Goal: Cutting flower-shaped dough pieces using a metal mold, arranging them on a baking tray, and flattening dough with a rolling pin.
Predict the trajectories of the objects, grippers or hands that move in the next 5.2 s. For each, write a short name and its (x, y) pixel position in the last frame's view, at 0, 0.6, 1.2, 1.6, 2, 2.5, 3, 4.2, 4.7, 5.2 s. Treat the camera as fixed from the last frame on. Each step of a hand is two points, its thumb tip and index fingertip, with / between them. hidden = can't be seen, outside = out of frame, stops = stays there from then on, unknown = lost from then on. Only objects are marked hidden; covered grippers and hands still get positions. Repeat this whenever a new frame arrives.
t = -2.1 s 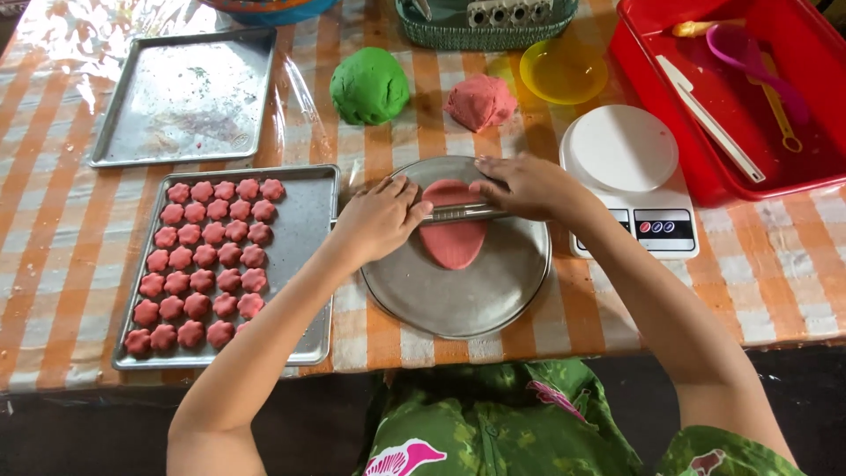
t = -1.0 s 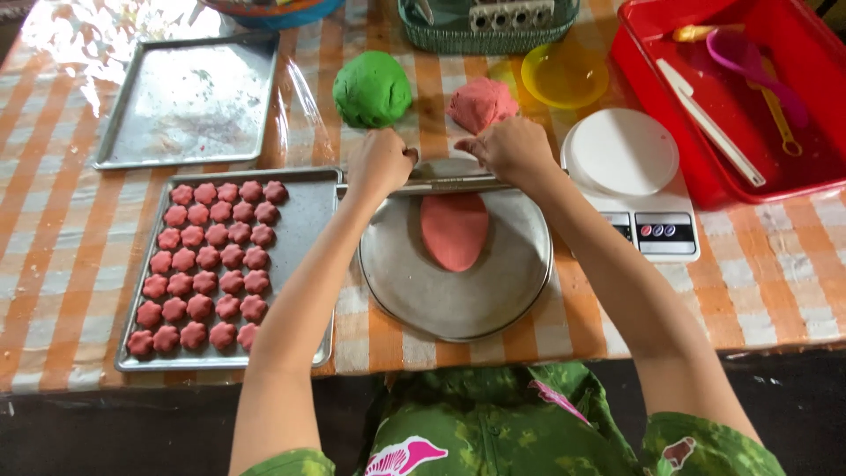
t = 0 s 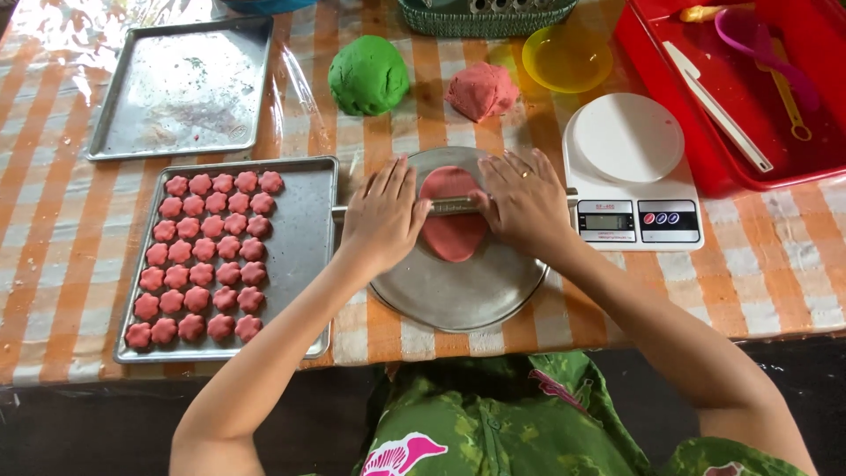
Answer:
steel rolling pin: (455, 206) (459, 249) (462, 271) (457, 244) (451, 219) (446, 189) (454, 218) (461, 260) (456, 226) (451, 203)
left hand: (425, 202)/(412, 175) (455, 329)/(415, 241) (445, 356)/(421, 278) (460, 322)/(419, 231) (444, 228)/(414, 190) (422, 144)/(415, 135) (432, 222)/(424, 189) (472, 348)/(428, 255) (459, 275)/(423, 193) (442, 179)/(420, 174)
right hand: (475, 194)/(481, 163) (479, 298)/(495, 226) (493, 340)/(499, 265) (470, 277)/(484, 208) (456, 205)/(462, 164) (449, 134)/(446, 88) (464, 207)/(472, 155) (473, 322)/(493, 233) (457, 235)/(477, 173) (458, 212)/(468, 165)

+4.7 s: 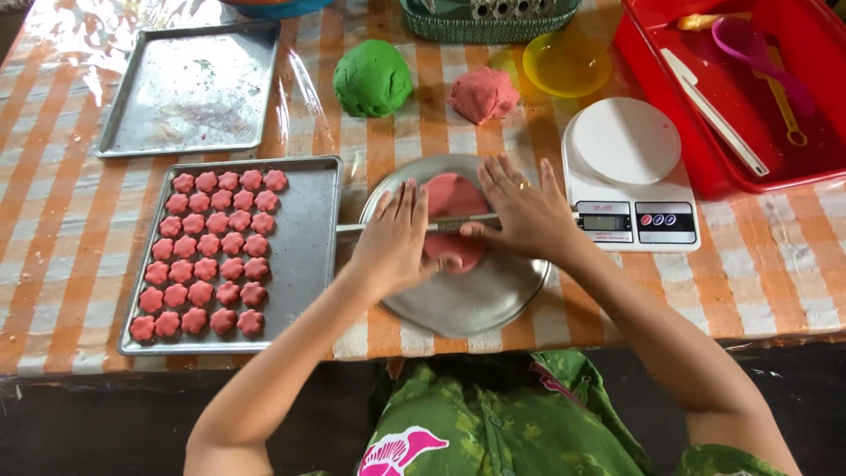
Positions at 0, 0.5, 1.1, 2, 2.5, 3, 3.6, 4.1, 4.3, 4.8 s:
steel rolling pin: (457, 223) (453, 201) (452, 177) (456, 189) (459, 216) (460, 241) (462, 262) (459, 237) (457, 229) (453, 202)
left hand: (460, 272)/(425, 191) (444, 176)/(423, 173) (427, 143)/(409, 170) (438, 170)/(435, 153) (460, 294)/(439, 195) (452, 324)/(442, 237) (447, 320)/(444, 269) (459, 299)/(442, 211) (460, 267)/(437, 197) (446, 166)/(436, 147)
right hand: (458, 232)/(478, 172) (460, 209)/(470, 164) (468, 143)/(486, 153) (478, 184)/(480, 157) (480, 298)/(494, 208) (487, 315)/(495, 231) (487, 317)/(505, 250) (462, 267)/(485, 197) (459, 241)/(479, 180) (450, 165)/(470, 121)

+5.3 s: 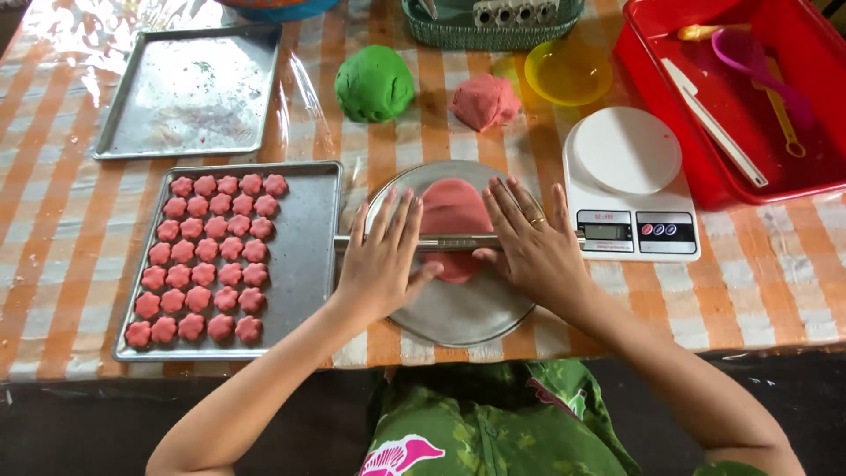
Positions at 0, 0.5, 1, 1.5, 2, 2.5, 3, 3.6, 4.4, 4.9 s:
steel rolling pin: (459, 242) (455, 186) (454, 161) (458, 163) (461, 202) (464, 231) (462, 265) (464, 214) (459, 167) (462, 184)
round metal plate: (457, 253) (455, 221) (456, 218) (456, 218) (456, 218) (458, 217) (459, 251) stops
flattened pink dough oval: (455, 230) (454, 200) (456, 196) (456, 196) (456, 196) (457, 193) (459, 225) stops
left hand: (444, 268)/(420, 202) (436, 173)/(416, 170) (422, 123)/(403, 153) (424, 133)/(411, 147) (455, 269)/(418, 190) (450, 291)/(419, 227) (418, 284)/(417, 256) (426, 225)/(420, 192) (429, 142)/(412, 165) (439, 177)/(426, 165)
right hand: (474, 254)/(485, 192) (472, 161)/(476, 145) (491, 105)/(503, 120) (485, 116)/(497, 121) (496, 208)/(503, 172) (513, 260)/(510, 224) (523, 277)/(524, 251) (492, 222)/(498, 179) (470, 146)/(483, 154) (477, 188)/(477, 160)

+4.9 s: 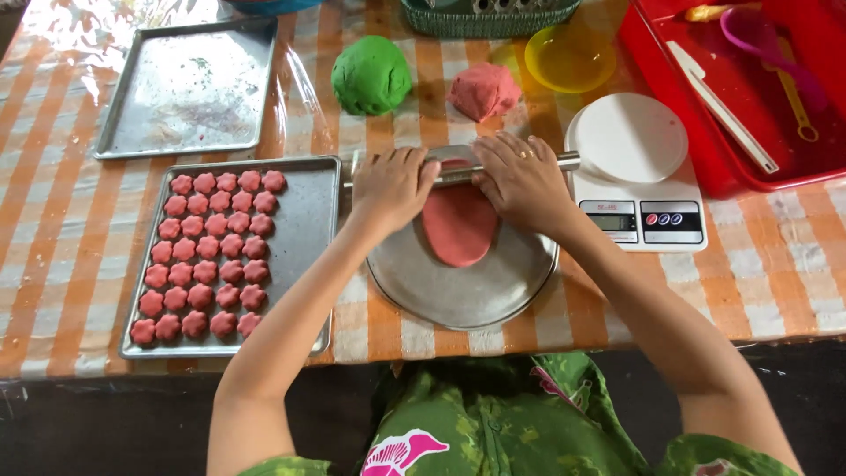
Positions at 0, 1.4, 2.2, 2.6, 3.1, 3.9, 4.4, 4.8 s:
steel rolling pin: (461, 175) (463, 202) (463, 231) (464, 247) (466, 265) (720, 103) stops
left hand: (437, 168)/(424, 156) (442, 243)/(419, 188) (443, 328)/(420, 222) (445, 325)/(421, 241) (445, 329)/(417, 268) (441, 316)/(442, 309) (442, 318)/(447, 314) (431, 299)/(439, 308)
right hand: (476, 179)/(476, 150) (495, 216)/(503, 162) (502, 307)/(510, 212) (512, 318)/(516, 250) (529, 295)/(524, 260) (731, 126)/(727, 130) (628, 32)/outside outside

